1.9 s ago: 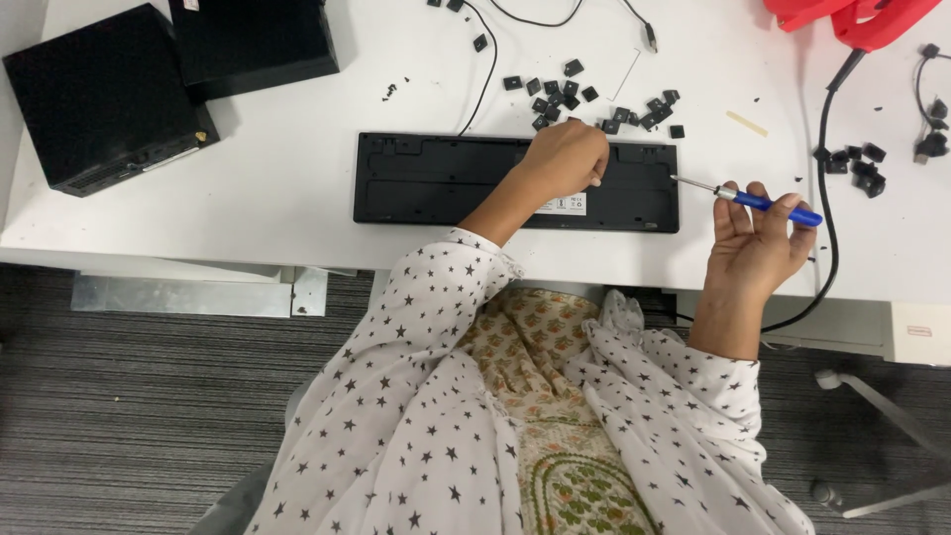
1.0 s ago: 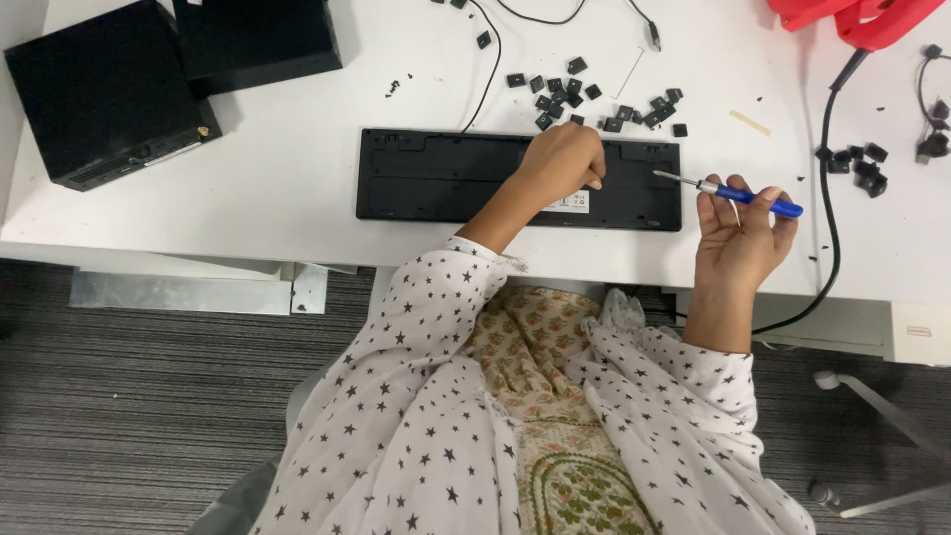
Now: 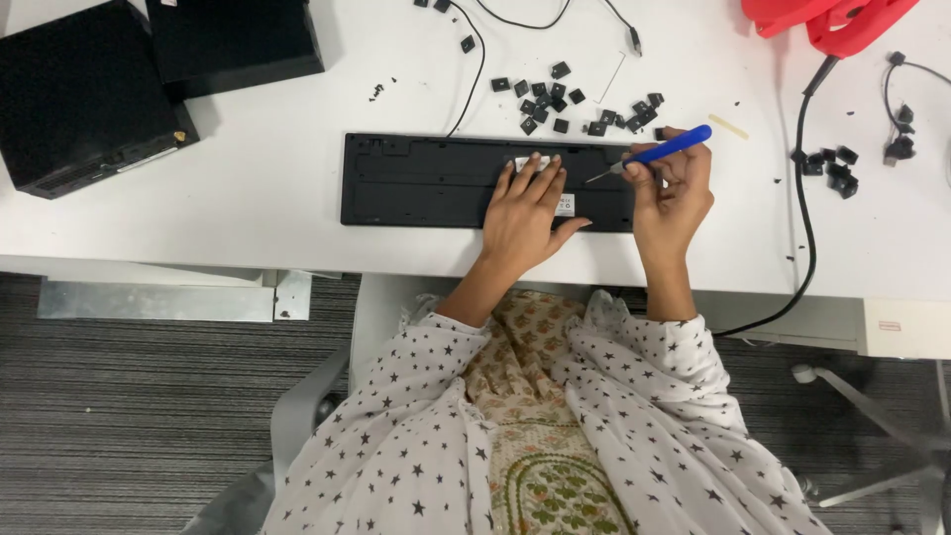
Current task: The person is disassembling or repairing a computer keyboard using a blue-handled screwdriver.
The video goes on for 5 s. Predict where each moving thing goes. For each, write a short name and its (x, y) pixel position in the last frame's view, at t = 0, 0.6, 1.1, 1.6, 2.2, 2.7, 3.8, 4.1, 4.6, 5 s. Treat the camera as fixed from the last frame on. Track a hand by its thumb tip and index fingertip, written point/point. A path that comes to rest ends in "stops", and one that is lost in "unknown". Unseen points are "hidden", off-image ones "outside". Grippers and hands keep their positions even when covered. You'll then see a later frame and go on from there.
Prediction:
blue-handled screwdriver: (651, 155) (642, 152) (635, 151) (632, 146) (623, 138) (629, 135) (637, 135) (631, 142) (631, 147) (617, 133)
left hand: (587, 222)/(556, 173) (586, 221)/(557, 174) (588, 218)/(558, 172) (582, 201)/(561, 167) (616, 150)/(625, 115) (650, 141)/(653, 111) (654, 143)/(668, 126) (644, 130)/(670, 118) (595, 122)/(616, 101) (541, 187)/(552, 169)
right hand: (632, 158)/(664, 132) (626, 160)/(654, 131) (619, 159)/(637, 130) (608, 152)/(637, 139) (605, 154)/(619, 151) (610, 154)/(623, 126) (619, 152)/(637, 117) (613, 158)/(619, 142) (610, 156)/(629, 143) (612, 150)/(639, 120)

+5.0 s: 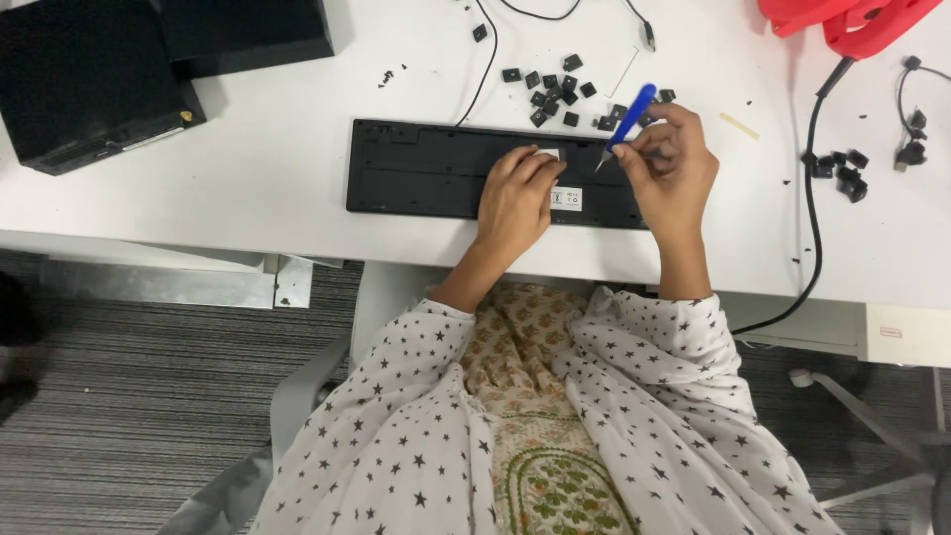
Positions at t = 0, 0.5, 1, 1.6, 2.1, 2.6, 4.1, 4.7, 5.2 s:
blue-handled screwdriver: (626, 126) (551, 87) (550, 82) (673, 112) (672, 143) (656, 144) (637, 145) (635, 139) (632, 130)
left hand: (546, 180)/(558, 162) (548, 155)/(565, 105) (516, 143)/(529, 87) (531, 144)/(550, 102) (591, 230)/(554, 152) (591, 231)/(556, 154) (529, 100)/(540, 78) (624, 115)/(628, 88) (644, 126)/(657, 103)
right hand: (619, 144)/(648, 113) (595, 129)/(603, 105) (548, 98)/(559, 79) (663, 113)/(654, 111) (649, 150)/(656, 138) (635, 152)/(643, 141) (602, 159)/(621, 153) (598, 158)/(618, 151) (613, 153)/(617, 131)

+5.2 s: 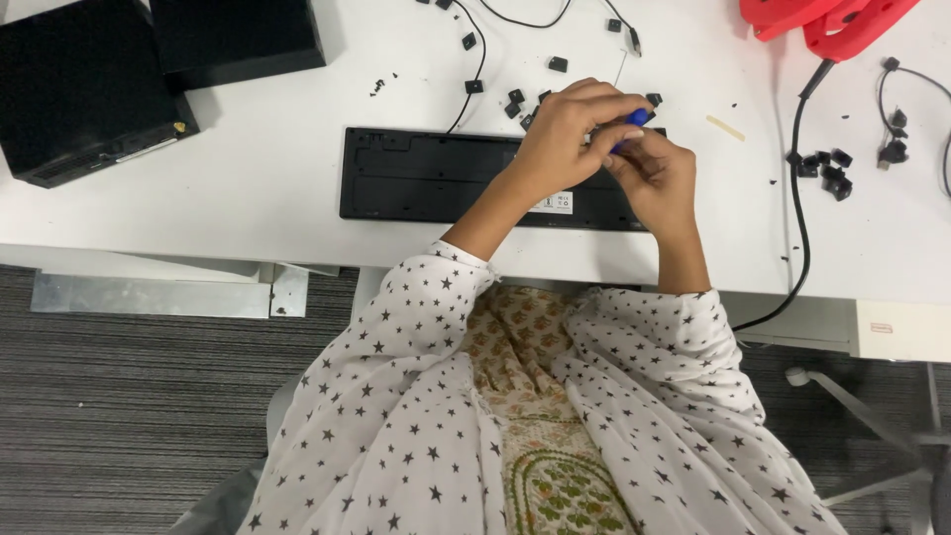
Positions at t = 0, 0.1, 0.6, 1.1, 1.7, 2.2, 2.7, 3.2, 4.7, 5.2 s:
left hand: (638, 130)/(650, 107) (637, 130)/(653, 108) (649, 138)/(653, 119) (628, 138)/(648, 111) (477, 170)/(492, 133) (474, 169)/(490, 134) stops
right hand: (608, 157)/(611, 135) (609, 156)/(609, 142) (604, 158)/(613, 142) (605, 150)/(619, 131) (596, 146)/(625, 104) (624, 138)/(638, 105) (609, 138)/(630, 97) (622, 138)/(622, 113) (616, 133)/(641, 101) (632, 139)/(627, 105)

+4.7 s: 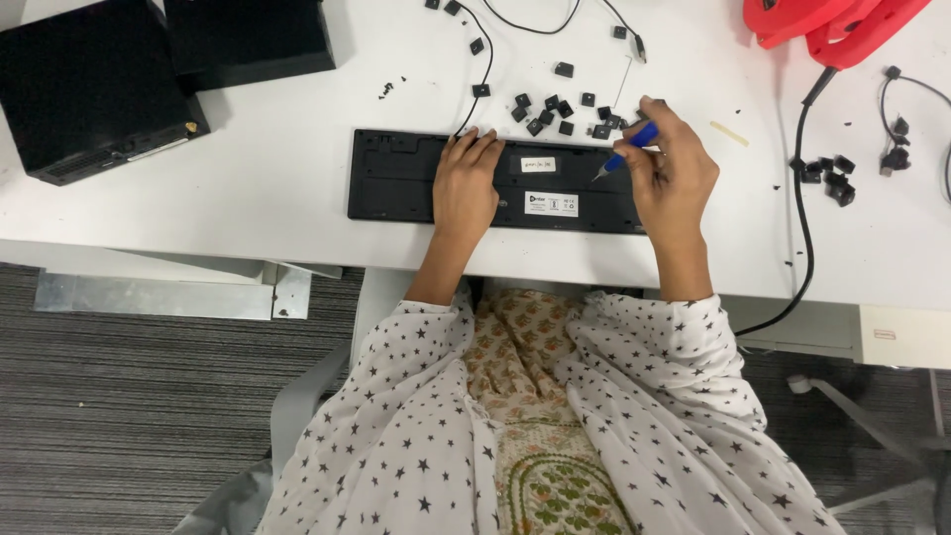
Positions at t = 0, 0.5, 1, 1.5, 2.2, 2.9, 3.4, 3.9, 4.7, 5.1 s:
right hand: (621, 137)/(646, 105) (637, 143)/(633, 109) (622, 144)/(640, 116) (630, 144)/(637, 112) (624, 144)/(636, 122) (627, 140)/(634, 120) (617, 161)/(620, 124) (625, 153)/(639, 120) (625, 151)/(637, 121) (626, 157)/(648, 115)

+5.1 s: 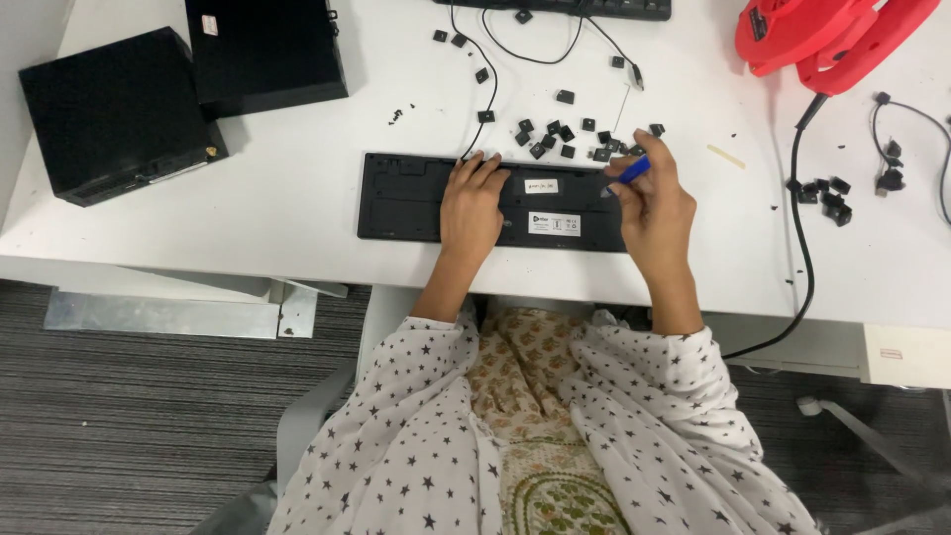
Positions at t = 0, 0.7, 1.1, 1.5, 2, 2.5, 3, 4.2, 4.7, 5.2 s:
blue-handled screwdriver: (626, 177) (622, 180) (635, 172) (694, 175) (708, 185) (709, 185) (728, 188) (754, 201) (748, 200) (713, 199)
left hand: (488, 200)/(503, 170) (488, 196)/(502, 170) (482, 194)/(502, 170) (437, 146)/(443, 130) (398, 126)/(389, 116) (395, 124)/(389, 123) (566, 206)/(564, 201) (594, 233)/(593, 227) (593, 233)/(594, 228) (590, 238)/(597, 220)
right hand: (623, 175)/(643, 136) (625, 176)/(636, 146) (634, 184)/(656, 129) (703, 169)/(743, 152) (721, 178)/(754, 167) (724, 180)/(757, 168) (739, 183)/(775, 174) (766, 194)/(803, 191) (763, 194)/(800, 189) (722, 191)/(761, 178)

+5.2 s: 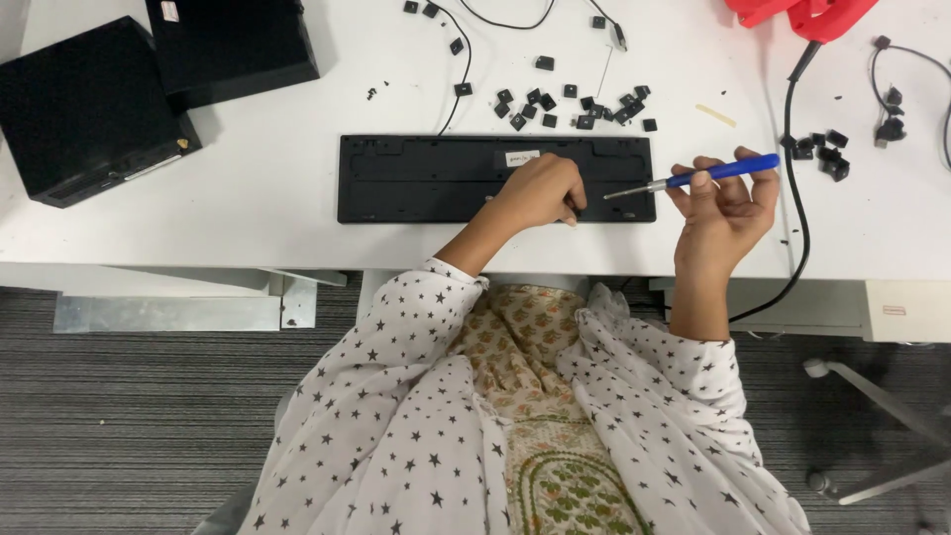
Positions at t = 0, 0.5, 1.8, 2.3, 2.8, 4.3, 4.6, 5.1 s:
blue-handled screwdriver: (694, 177) (645, 184) (620, 181) (616, 178) (615, 180) (607, 186) stops
right hand: (702, 168)/(741, 152) (635, 180)/(672, 157) (615, 185)/(624, 155) (593, 177)/(645, 145) (621, 168)/(635, 132) (621, 172)/(619, 142) (606, 166)/(636, 159) (624, 170)/(623, 141)

